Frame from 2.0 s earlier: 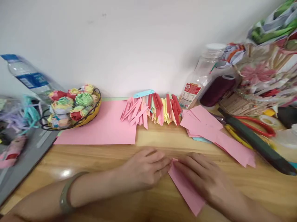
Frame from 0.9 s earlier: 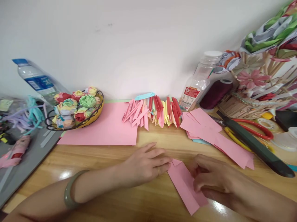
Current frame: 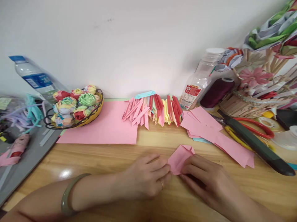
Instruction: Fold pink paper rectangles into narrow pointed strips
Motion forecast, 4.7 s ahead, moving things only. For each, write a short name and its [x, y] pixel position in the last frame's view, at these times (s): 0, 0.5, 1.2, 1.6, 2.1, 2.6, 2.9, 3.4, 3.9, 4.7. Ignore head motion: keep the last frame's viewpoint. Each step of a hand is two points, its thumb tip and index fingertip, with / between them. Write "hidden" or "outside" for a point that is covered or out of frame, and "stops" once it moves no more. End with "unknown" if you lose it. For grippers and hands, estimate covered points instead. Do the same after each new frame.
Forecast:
pink paper rectangle folded into a pointed strip: [179, 160] [178, 159] [180, 158] [178, 163] [186, 185] [186, 184] [186, 184] [185, 184] [185, 185] [176, 150]
left hand: [168, 178]/[171, 175] [169, 178]/[168, 178] [171, 178]/[174, 175] [168, 171]/[170, 167] [167, 172]/[174, 167] [168, 168]/[174, 166] [168, 168]/[175, 166] [167, 168]/[175, 166] [167, 169]/[175, 166] [163, 160]/[165, 157]
right hand: [184, 174]/[185, 180] [183, 168]/[186, 176] [186, 172]/[184, 178] [186, 190]/[174, 179] [186, 162]/[186, 164] [187, 163]/[181, 165] [190, 170]/[180, 167] [194, 173]/[184, 174] [192, 172]/[182, 172] [195, 168]/[191, 168]

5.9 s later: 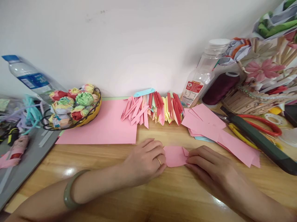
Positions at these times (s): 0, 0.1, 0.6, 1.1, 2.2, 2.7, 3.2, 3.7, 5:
pink paper rectangle folded into a pointed strip: [174, 156] [175, 155] [174, 154] [174, 154] [174, 154] [175, 153] [175, 153] [176, 154] [169, 166]
left hand: [167, 161]/[165, 161] [167, 159]/[166, 161] [168, 159]/[166, 160] [165, 156]/[164, 159] [164, 156]/[163, 157] [173, 160]/[171, 159] [166, 163]/[168, 161] [165, 158]/[161, 159] [170, 161]/[170, 158]
right hand: [191, 165]/[186, 164] [191, 163]/[186, 163] [187, 157]/[189, 163] [185, 156]/[189, 162] [185, 154]/[191, 160] [186, 154]/[190, 159] [190, 158]/[183, 159] [200, 171]/[185, 166] [177, 178]/[172, 147]

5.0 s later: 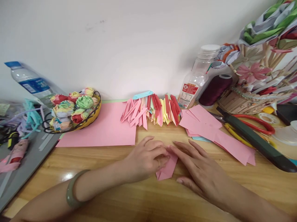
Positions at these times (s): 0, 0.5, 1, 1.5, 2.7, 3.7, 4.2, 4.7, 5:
pink paper rectangle folded into a pointed strip: [168, 166] [170, 155] [172, 155] [170, 152] stops
left hand: [168, 161]/[169, 159] [158, 148]/[164, 151] [163, 159]/[164, 159] [160, 153]/[164, 151] [161, 148]/[161, 151] [163, 149]/[160, 151] [163, 148]/[160, 150] [161, 148]/[161, 150] [162, 148]/[169, 148]
right hand: [176, 178]/[170, 147] [183, 159]/[179, 154] [185, 159]/[182, 159] [184, 160]/[177, 153] [181, 153]/[181, 156] [180, 149]/[182, 153] [180, 149]/[182, 153] [181, 148]/[183, 152] [182, 151]/[176, 147]

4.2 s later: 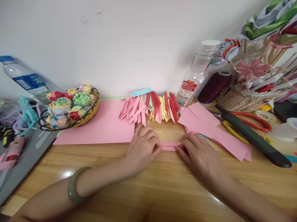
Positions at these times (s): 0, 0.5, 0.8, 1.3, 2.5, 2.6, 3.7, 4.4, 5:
pink paper rectangle folded into a pointed strip: [169, 146] [169, 146] [168, 147] [170, 147] [168, 147] [169, 149] [173, 153] stops
left hand: [162, 145]/[158, 147] [159, 145]/[160, 147] [161, 145]/[167, 145] [164, 155]/[169, 149] [159, 161]/[163, 155] [162, 165]/[165, 161] [163, 170]/[174, 161] [162, 171]/[174, 163] [161, 173]/[172, 166]
right hand: [178, 146]/[181, 150] [179, 145]/[182, 149] [180, 148]/[174, 144] [180, 148]/[174, 148] [182, 164]/[174, 151] [184, 162]/[174, 150] [181, 144]/[179, 147] [182, 143]/[174, 146] [185, 144]/[175, 145]

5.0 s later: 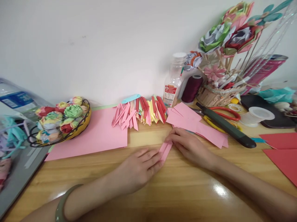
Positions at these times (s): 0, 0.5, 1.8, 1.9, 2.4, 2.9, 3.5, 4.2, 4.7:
pink paper rectangle folded into a pointed strip: [164, 151] [160, 157] [161, 158] [160, 159] [159, 160] [161, 160] [163, 155] [164, 153] [172, 138]
left hand: [154, 170]/[164, 162] [153, 173]/[159, 164] [153, 157]/[153, 157] [155, 159]/[154, 157] [160, 158]/[159, 161] [161, 161]/[161, 164] [154, 154]/[159, 159] [152, 153]/[152, 156] [137, 138]/[138, 139]
right hand: [173, 140]/[165, 143] [171, 154]/[164, 153] [164, 156]/[170, 156] [164, 156]/[170, 157] [165, 161]/[167, 165] [168, 160]/[165, 165] [170, 156]/[169, 161] [177, 153]/[177, 159] [190, 140]/[191, 149]

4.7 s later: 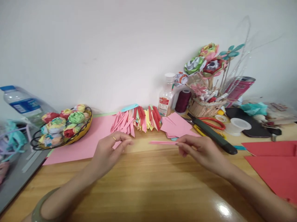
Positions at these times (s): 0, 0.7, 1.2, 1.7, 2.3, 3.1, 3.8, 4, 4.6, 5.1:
pink paper rectangle: hidden hidden hidden hidden [178, 129] [178, 138] [161, 156] [158, 154] [158, 155] [158, 159]
left hand: [133, 142]/[134, 142] [126, 117]/[126, 109] [136, 121]/[138, 120] [147, 125]/[150, 123] [169, 136]/[175, 132] [180, 150]/[174, 133] [152, 163]/[155, 159] [152, 160]/[153, 160] [150, 154]/[152, 155] [145, 161]/[147, 161]
right hand: [178, 144]/[180, 153] [260, 120]/[262, 125] [245, 121]/[252, 118] [244, 118]/[248, 114] [266, 124]/[254, 120] [190, 140]/[183, 140] [175, 157]/[166, 154] [170, 156]/[165, 153] [170, 153]/[168, 157] [171, 154]/[169, 155]

